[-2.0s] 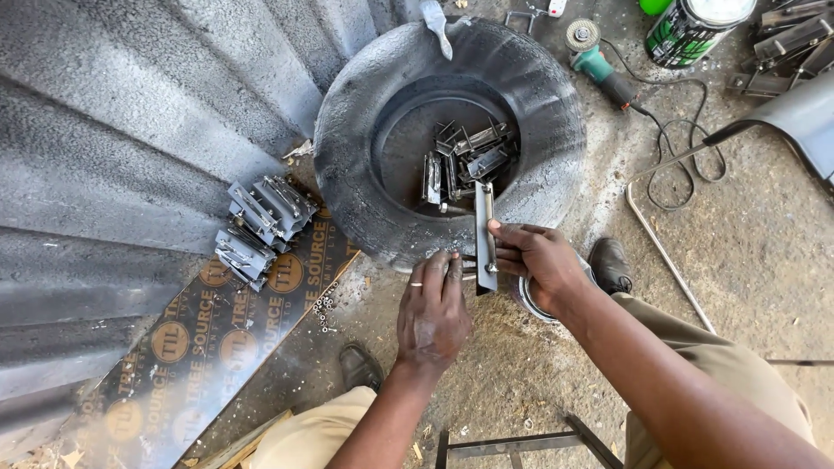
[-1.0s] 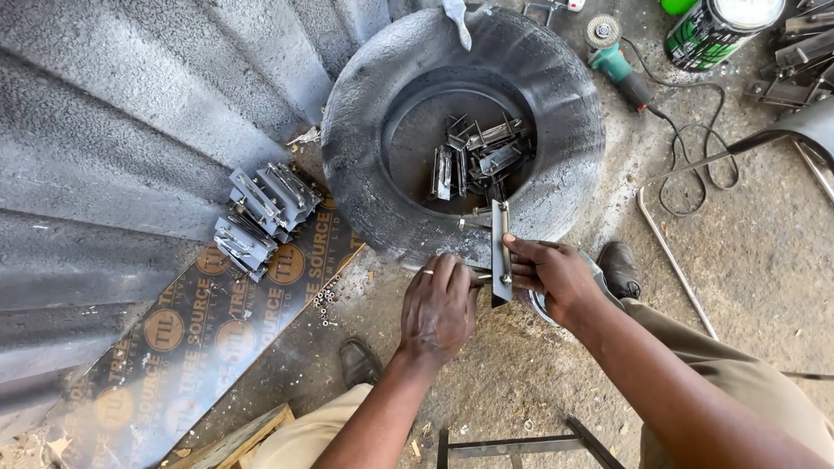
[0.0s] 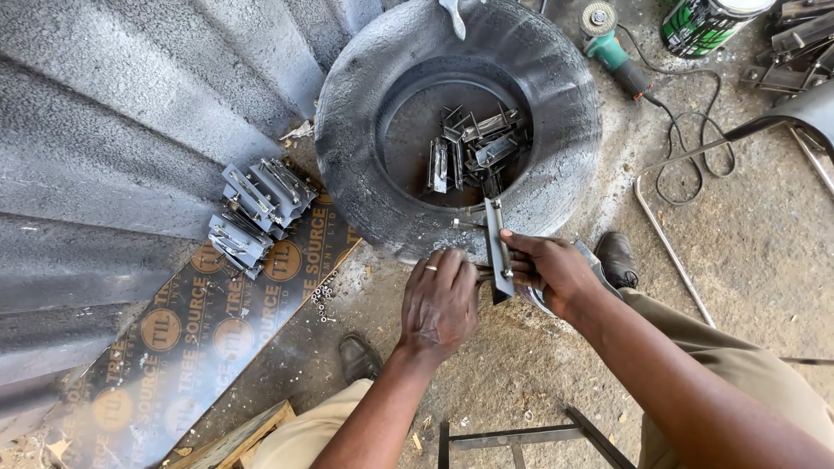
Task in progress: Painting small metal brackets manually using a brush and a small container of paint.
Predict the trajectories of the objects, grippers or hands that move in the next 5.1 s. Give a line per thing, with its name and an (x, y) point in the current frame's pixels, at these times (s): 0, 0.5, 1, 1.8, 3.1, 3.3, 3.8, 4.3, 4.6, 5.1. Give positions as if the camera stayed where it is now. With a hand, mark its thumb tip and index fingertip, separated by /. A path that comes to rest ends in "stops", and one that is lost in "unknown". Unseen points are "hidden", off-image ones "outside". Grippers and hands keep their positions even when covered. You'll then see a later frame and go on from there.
metal angle bracket with bolts: (498, 250) (497, 249) (494, 249) (486, 272) (455, 258) (451, 256) (438, 251) (433, 247) stops
paintbrush with dark gray handle: (592, 262) (592, 262) (592, 262) (592, 262) (590, 271) (589, 271) (528, 266) (476, 256) (482, 278) (480, 267)
left hand: (473, 279)/(470, 280) (475, 282)/(475, 270) (474, 280)/(476, 283) (507, 320)/(452, 240) (470, 250)/(421, 273) (466, 248)/(416, 276) (459, 244)/(408, 277) (463, 244)/(415, 272) (463, 243)/(409, 271) (464, 248)/(405, 268)
right hand: (502, 235)/(506, 248) (499, 231)/(504, 246) (496, 234)/(501, 246) (483, 255)/(487, 263) (589, 289)/(617, 287) (588, 283)/(601, 287) (531, 268)/(534, 267) (488, 252)/(494, 251) (479, 272)/(487, 275) (482, 264)/(487, 266)

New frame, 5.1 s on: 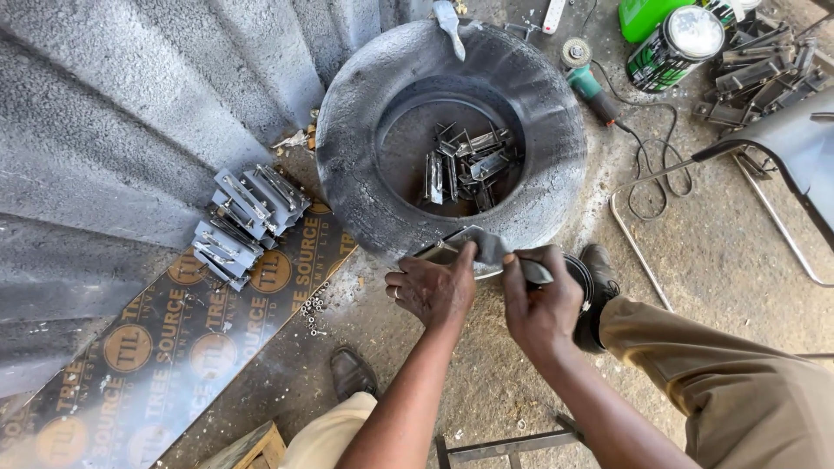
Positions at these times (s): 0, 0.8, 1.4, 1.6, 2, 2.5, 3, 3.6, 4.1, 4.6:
metal angle bracket with bolts: (446, 249) (444, 248) (451, 246) (460, 245) (473, 250) (481, 261) (477, 260) (474, 265) (465, 259) (468, 259)
paintbrush with dark gray handle: (509, 258) (516, 260) (537, 258) (581, 238) (599, 236) (579, 238) (576, 235) (563, 248) (564, 252) (562, 241)
left hand: (481, 246)/(418, 268) (489, 244)/(421, 267) (485, 246)/(422, 264) (487, 244)/(424, 261) (472, 237)/(474, 240) (476, 240)/(453, 259) (467, 239)/(451, 263) (461, 239)/(451, 265) stops
right hand: (507, 257)/(511, 260) (531, 254)/(535, 258) (562, 250)/(565, 256) (592, 232)/(595, 238) (620, 238)/(616, 234) (583, 244)/(571, 237) (581, 238)/(572, 234) (577, 259)/(570, 249) (558, 265)/(556, 261) (557, 258)/(556, 248)

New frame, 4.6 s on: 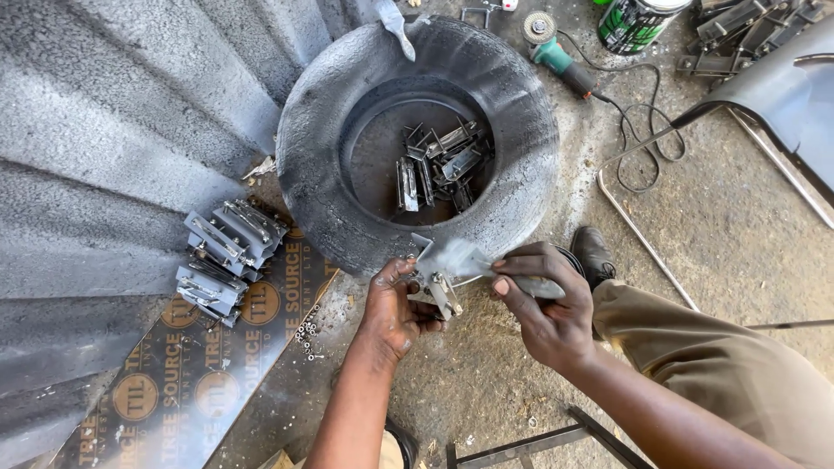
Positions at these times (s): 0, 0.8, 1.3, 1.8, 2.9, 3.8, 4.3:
metal angle bracket with bolts: (433, 278) (429, 273) (422, 277) (415, 275) (409, 275) (397, 267) (395, 268)
paintbrush with dark gray handle: (493, 271) (523, 232) (486, 274) (504, 264) (512, 269) (503, 277) (499, 271)
left hand: (415, 258)/(414, 286) (441, 270)/(397, 280) (443, 273)/(382, 284) (442, 271)/(373, 283) (444, 273)/(374, 281) (430, 280)/(375, 273) (425, 278)/(370, 271)
right hand: (500, 282)/(498, 271) (538, 246)/(532, 235) (492, 290)/(486, 291) (506, 282)/(502, 286) (512, 284)/(508, 287) (509, 272)/(504, 275) (510, 264)/(506, 261)

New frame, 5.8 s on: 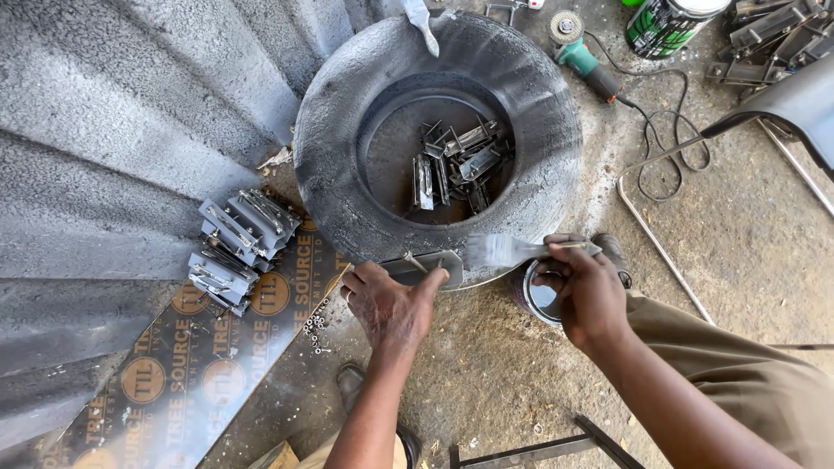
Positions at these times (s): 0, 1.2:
metal angle bracket with bolts: (421, 270) (395, 279)
paintbrush with dark gray handle: (532, 250) (581, 272)
left hand: (448, 270)/(387, 274) (439, 275)/(352, 271)
right hand: (553, 249)/(546, 244) (613, 287)/(620, 317)

